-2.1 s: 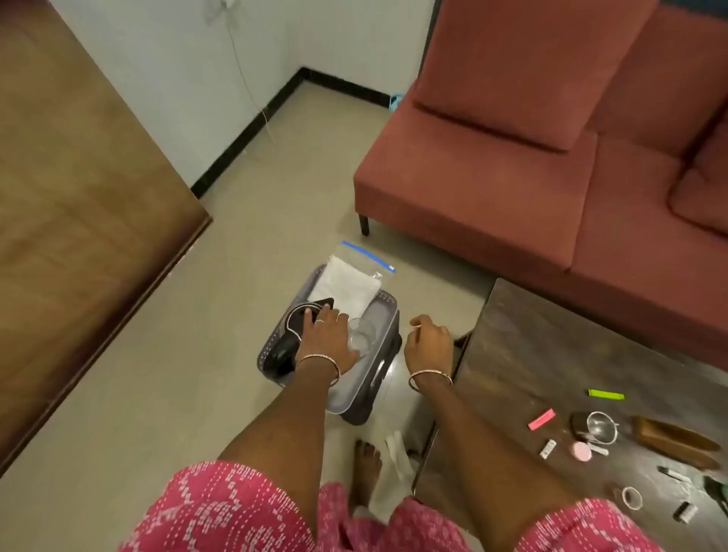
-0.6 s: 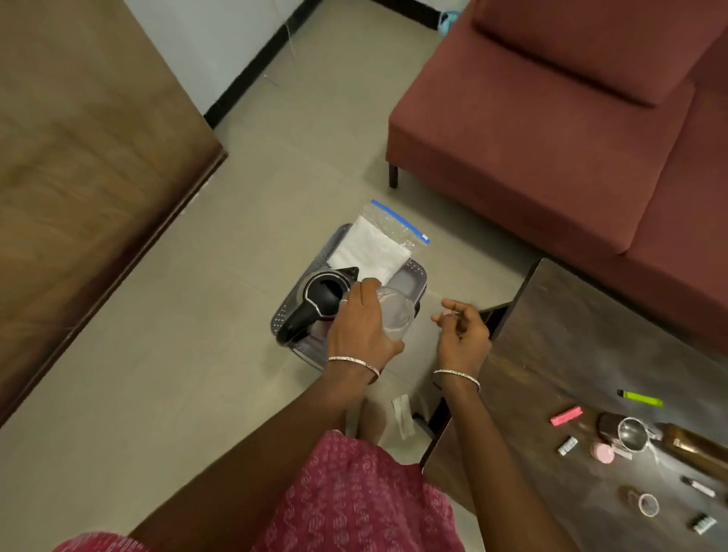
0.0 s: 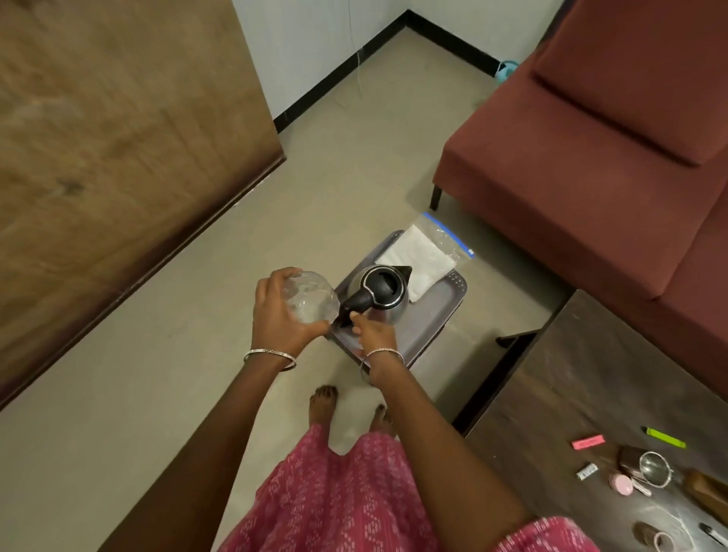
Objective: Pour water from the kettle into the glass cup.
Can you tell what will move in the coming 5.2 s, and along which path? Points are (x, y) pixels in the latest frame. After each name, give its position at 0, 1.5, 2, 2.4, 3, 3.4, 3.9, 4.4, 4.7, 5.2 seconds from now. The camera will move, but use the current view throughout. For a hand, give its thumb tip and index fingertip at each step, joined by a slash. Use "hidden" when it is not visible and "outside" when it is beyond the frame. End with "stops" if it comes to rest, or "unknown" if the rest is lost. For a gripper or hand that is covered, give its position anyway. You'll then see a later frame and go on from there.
clear glass cup: (309, 298) (362, 215) (397, 159) (396, 138) (415, 152) (416, 155) (417, 154) (415, 154) (413, 157) (405, 164)
steel kettle with black handle: (379, 294) (457, 248) (547, 209) (639, 184) outside outside outside outside outside outside
left hand: (331, 326)/(302, 274) (380, 255)/(359, 187) (421, 217)/(397, 112) (424, 202)/(387, 73) (446, 220)/(418, 80) (449, 223)/(419, 79) (449, 221)/(421, 81) (450, 218)/(422, 78) (450, 220)/(421, 78) (442, 232)/(417, 83)
right hand: (350, 315)/(349, 326) (484, 247)/(491, 266) outside unknown

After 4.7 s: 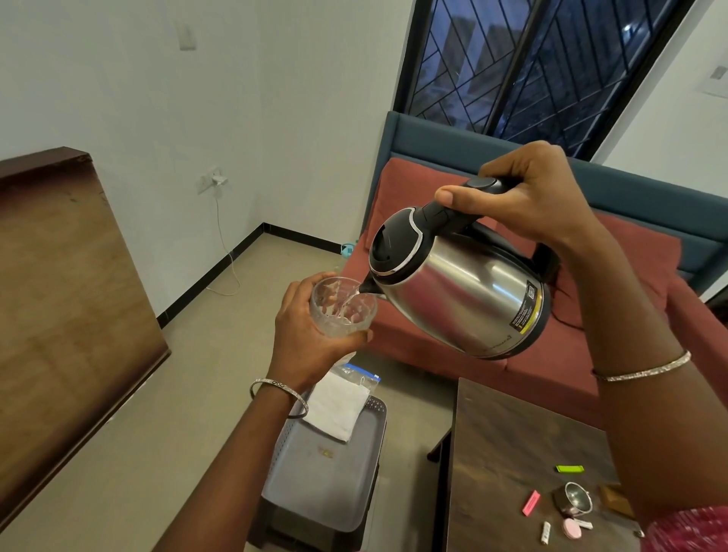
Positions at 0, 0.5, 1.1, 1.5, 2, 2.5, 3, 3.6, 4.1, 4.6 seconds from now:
clear glass cup: (344, 307) (342, 311) (342, 318) (341, 320) (338, 321) (338, 320) (341, 320) (346, 319) (355, 319) (361, 322)
steel kettle with black handle: (460, 283) (459, 288) (460, 295) (462, 297) (457, 296) (455, 295) (455, 297) (458, 296) (469, 298) (477, 302)
left hand: (372, 332)/(336, 274) (372, 336)/(336, 277) (371, 343)/(334, 283) (370, 347)/(334, 287) (369, 345)/(331, 286) (368, 345)/(330, 287) (369, 346)/(337, 288) (374, 345)/(342, 287) (381, 347)/(351, 289) (389, 349)/(358, 291)
right hand: (437, 185)/(466, 205) (433, 188)/(464, 207) (434, 193)/(461, 212) (435, 196)/(465, 217) (434, 195)/(465, 215) (433, 200)/(471, 220) (434, 209)/(479, 229) (437, 213)/(480, 229) (448, 214)/(493, 231) (457, 219)/(503, 236)

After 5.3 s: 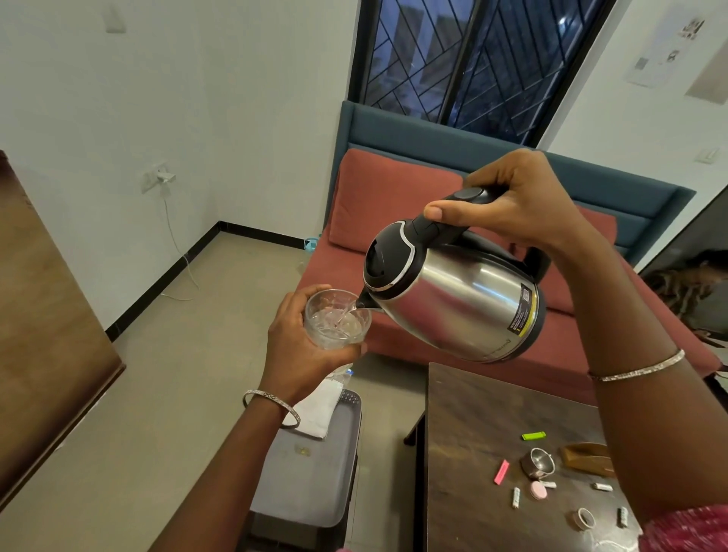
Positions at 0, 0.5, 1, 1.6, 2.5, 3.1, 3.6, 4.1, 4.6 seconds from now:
clear glass cup: (337, 320) (342, 323) (352, 326) (360, 329) (348, 331) (342, 332) (333, 338) (272, 378) (222, 412)
steel kettle with black handle: (455, 290) (461, 293) (469, 295) (475, 296) (464, 304) (456, 308) (445, 319) (378, 371) (322, 416)
left hand: (367, 345)/(331, 286) (373, 350)/(337, 289) (383, 353)/(345, 292) (390, 355)/(352, 296) (376, 360)/(341, 301) (367, 364)/(337, 305) (358, 370)/(329, 311) (297, 405)/(268, 354) (246, 436)/(220, 387)
right hand: (429, 208)/(473, 222) (437, 210)/(479, 223) (449, 214)/(487, 223) (455, 219)/(495, 228) (434, 226)/(477, 235) (422, 231)/(458, 239) (417, 239)/(464, 254) (393, 308)/(419, 336) (336, 372)/(345, 404)

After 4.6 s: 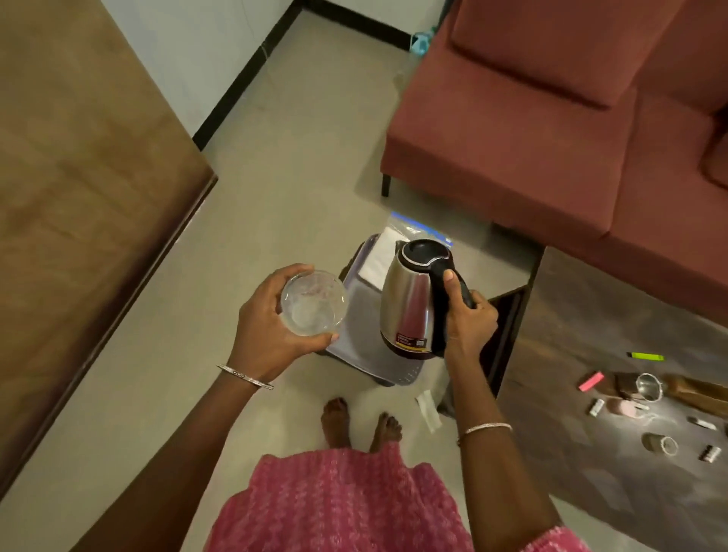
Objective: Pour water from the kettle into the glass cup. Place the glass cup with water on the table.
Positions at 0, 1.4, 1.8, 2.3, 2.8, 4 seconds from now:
clear glass cup: (313, 303) (284, 333) (289, 344) (385, 373) outside outside
steel kettle with black handle: (416, 298) (376, 306) (377, 308) (370, 306) stops
left hand: (340, 337)/(310, 270) (312, 358)/(277, 302) (317, 375)/(281, 314) (417, 423)/(387, 343) outside outside
right hand: (453, 269)/(452, 304) (371, 309)/(347, 320) (363, 308)/(351, 318) (436, 379)/(420, 347) outside outside

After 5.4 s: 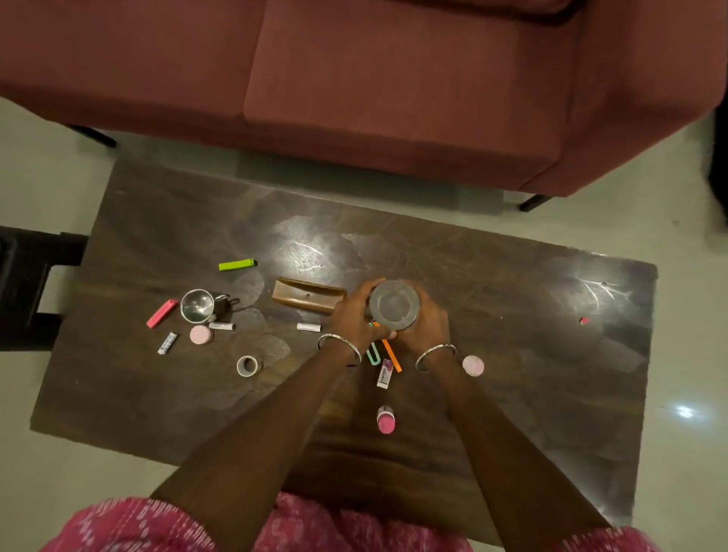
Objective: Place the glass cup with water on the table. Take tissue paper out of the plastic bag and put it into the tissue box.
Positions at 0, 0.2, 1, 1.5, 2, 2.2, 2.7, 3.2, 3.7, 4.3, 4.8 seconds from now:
left hand: (397, 339)/(385, 284) (397, 330)/(383, 279) (370, 341)/(363, 299) (225, 401)/(229, 396) outside outside outside outside outside outside outside
right hand: (382, 313)/(398, 286) (382, 304)/(394, 283) (377, 317)/(406, 300) (301, 399)/(300, 399) (21, 482)/(32, 476) outside outside outside outside outside outside

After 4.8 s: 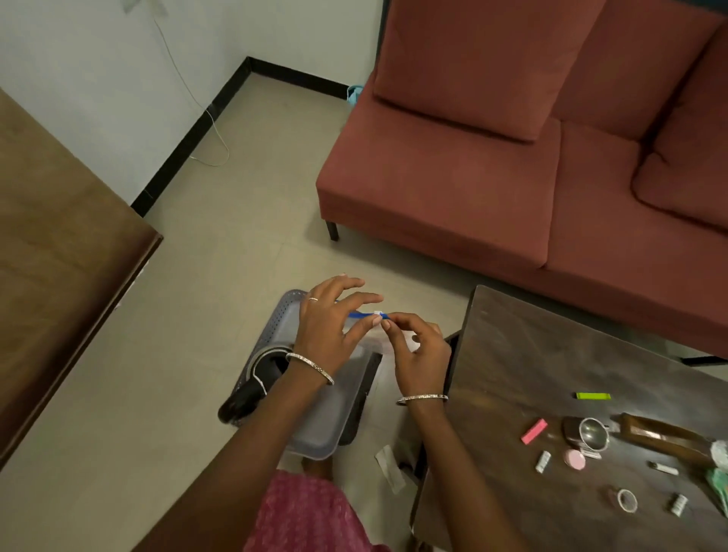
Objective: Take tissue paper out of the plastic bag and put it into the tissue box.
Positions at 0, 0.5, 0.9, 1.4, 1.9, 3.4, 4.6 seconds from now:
clear zip bag of white tissues: (370, 337) (499, 524) outside outside outside outside outside
left hand: (380, 313)/(379, 297) (543, 522)/(518, 494) outside outside outside outside outside
right hand: (388, 321)/(385, 317) (524, 497)/(531, 508) outside outside outside outside outside

